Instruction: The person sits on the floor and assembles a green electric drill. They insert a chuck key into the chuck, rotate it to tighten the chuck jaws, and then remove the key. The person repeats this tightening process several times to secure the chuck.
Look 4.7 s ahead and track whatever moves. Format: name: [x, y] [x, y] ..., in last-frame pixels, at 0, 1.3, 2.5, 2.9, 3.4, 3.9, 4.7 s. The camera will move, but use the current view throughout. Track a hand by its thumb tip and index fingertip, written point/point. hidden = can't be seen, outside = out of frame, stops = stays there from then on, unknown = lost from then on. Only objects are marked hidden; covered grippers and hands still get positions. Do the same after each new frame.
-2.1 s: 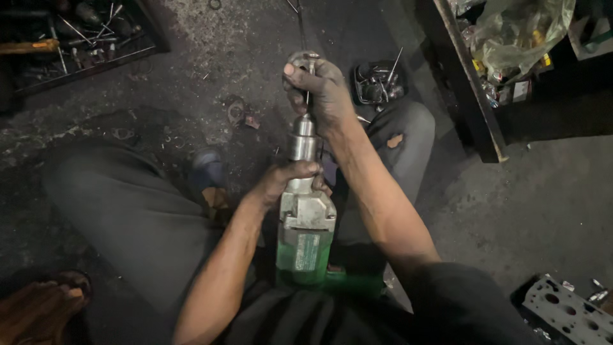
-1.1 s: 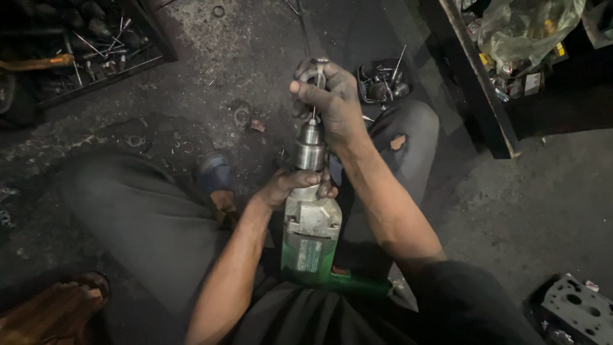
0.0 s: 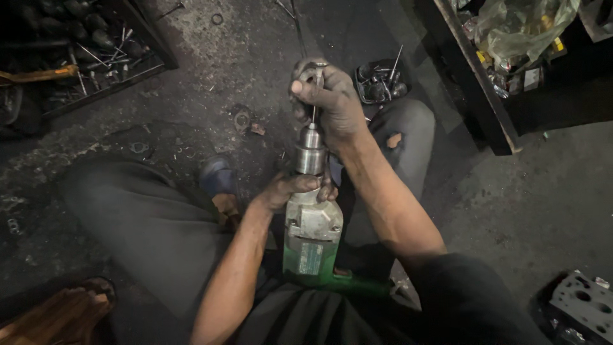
steel engine valve: [318, 85] [316, 87] [322, 73] [328, 77] [310, 94] [301, 83] [306, 91]
small gray abrasive ring: [310, 78] [309, 82] [309, 69] [312, 70] [297, 73] [319, 60] [311, 70]
right hand: [297, 92]/[302, 83] [292, 93]/[297, 83] [292, 81]/[299, 65] [296, 69]/[299, 69] [313, 66]/[289, 58] [331, 44]/[314, 52] [282, 66]/[303, 78]

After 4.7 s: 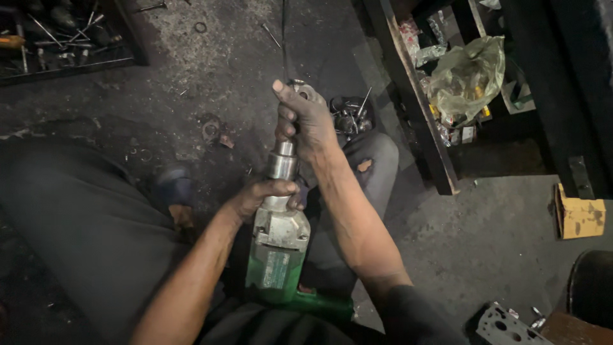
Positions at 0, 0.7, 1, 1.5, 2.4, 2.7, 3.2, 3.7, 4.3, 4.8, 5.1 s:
steel engine valve: [292, 112] [294, 118] [294, 85] [291, 88] [283, 100] [281, 100] [287, 90] [291, 93] stops
right hand: [279, 85]/[294, 99] [274, 85]/[287, 98] [274, 83]/[280, 90] [269, 86]/[279, 95] [263, 90]/[273, 98] [263, 86]/[272, 98] [262, 86]/[272, 101] [264, 89]/[274, 105] [265, 91]/[273, 100] stops

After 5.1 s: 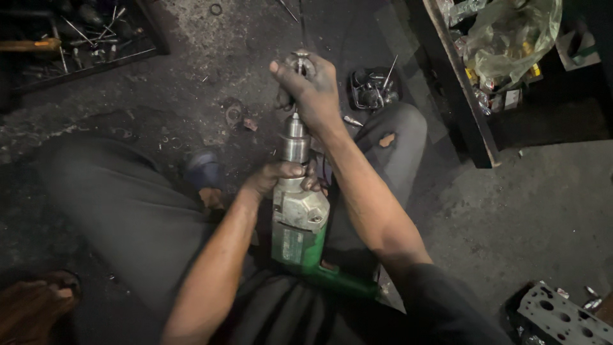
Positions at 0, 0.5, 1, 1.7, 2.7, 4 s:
right hand: [273, 66]/[282, 72] [279, 69]/[288, 77] [284, 71]/[291, 75] [285, 71]/[294, 75] [269, 58]/[280, 75] [265, 51]/[282, 71]

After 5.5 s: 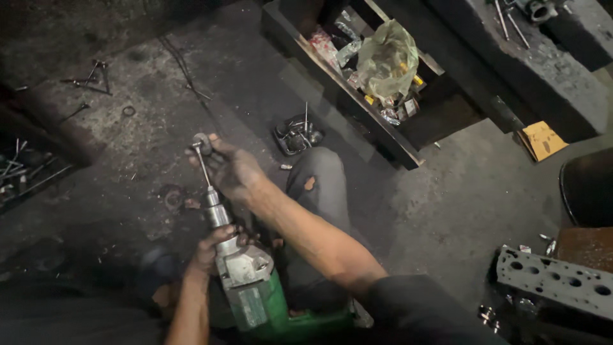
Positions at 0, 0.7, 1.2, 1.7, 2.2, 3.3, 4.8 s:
green electric drill: [246, 272] [247, 273] [248, 275] [249, 272] [257, 305] outside outside
steel engine valve: [202, 164] [203, 161] [206, 161] [206, 158] [229, 177] hidden [282, 293]
small gray abrasive ring: [202, 144] [194, 145] [204, 146] [211, 146] [221, 129] outside hidden
left hand: [229, 229]/[242, 230] [228, 235]/[246, 237] [233, 233]/[244, 231] [232, 228]/[245, 228] [252, 269]/[262, 255] outside/[281, 335] outside/[290, 330]
right hand: [214, 138]/[200, 136] [205, 139]/[189, 146] [208, 148]/[199, 148] [210, 146]/[201, 147] [222, 128]/[210, 112] [169, 339]/[191, 343] [190, 323]/outside

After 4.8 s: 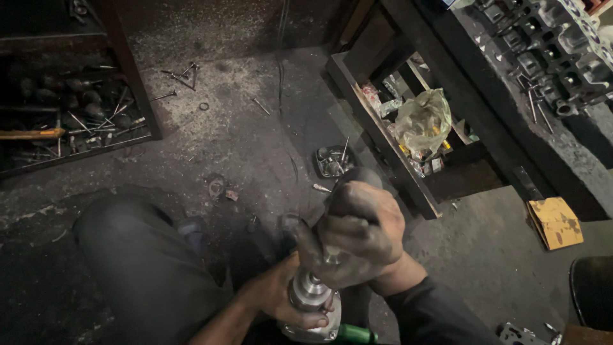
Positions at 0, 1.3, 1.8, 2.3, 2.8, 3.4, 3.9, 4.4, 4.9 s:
steel engine valve: [330, 261] [330, 255] [330, 255] [330, 251] [330, 250] [329, 255] [327, 251] [321, 243] [308, 255]
left hand: [323, 326]/[332, 293] [325, 326]/[329, 295] [320, 325]/[331, 293] [320, 321]/[329, 278] [323, 324]/[329, 297] [323, 331]/[334, 299] [318, 324]/[330, 279] [320, 326]/[325, 277] [312, 327]/[328, 294]
right hand: [302, 220]/[329, 232] [294, 219]/[328, 219] [292, 216]/[323, 225] [291, 216]/[326, 218] [293, 216]/[323, 223] [280, 267]/[317, 224] [294, 241]/[331, 210] [353, 202]/[338, 175] [287, 251]/[300, 219]

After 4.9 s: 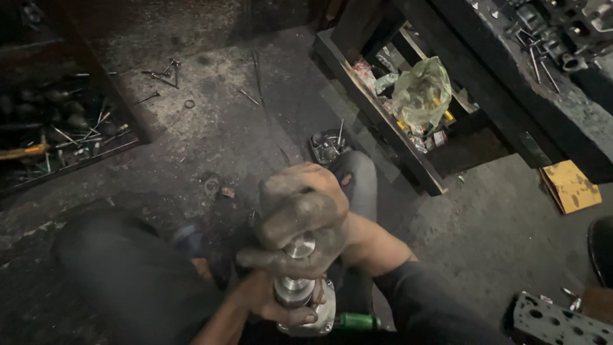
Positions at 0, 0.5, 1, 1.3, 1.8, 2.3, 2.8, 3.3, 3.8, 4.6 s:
green electric drill: [306, 311] [305, 310] [304, 314] [304, 311] [300, 313] [298, 311] [298, 311] [297, 310] [297, 311] [282, 255]
steel engine valve: [300, 246] [305, 254] [313, 245] [307, 238] [299, 227] [297, 235] [296, 231] [295, 227] [294, 224] [200, 209]
left hand: [308, 319]/[322, 284] [308, 319]/[318, 290] [315, 319]/[323, 282] [312, 316]/[322, 272] [309, 317]/[310, 292] [307, 315]/[310, 295] [306, 311]/[313, 274] [305, 309]/[312, 274] [304, 308]/[317, 272] [271, 261]/[272, 248]
right hand: [263, 249]/[271, 216] [264, 229]/[284, 216] [269, 219]/[307, 208] [266, 222]/[300, 220] [306, 216]/[320, 189] [239, 250]/[254, 234] [243, 236]/[260, 227] [255, 231]/[279, 221] [275, 200]/[292, 164] [270, 197]/[271, 195]

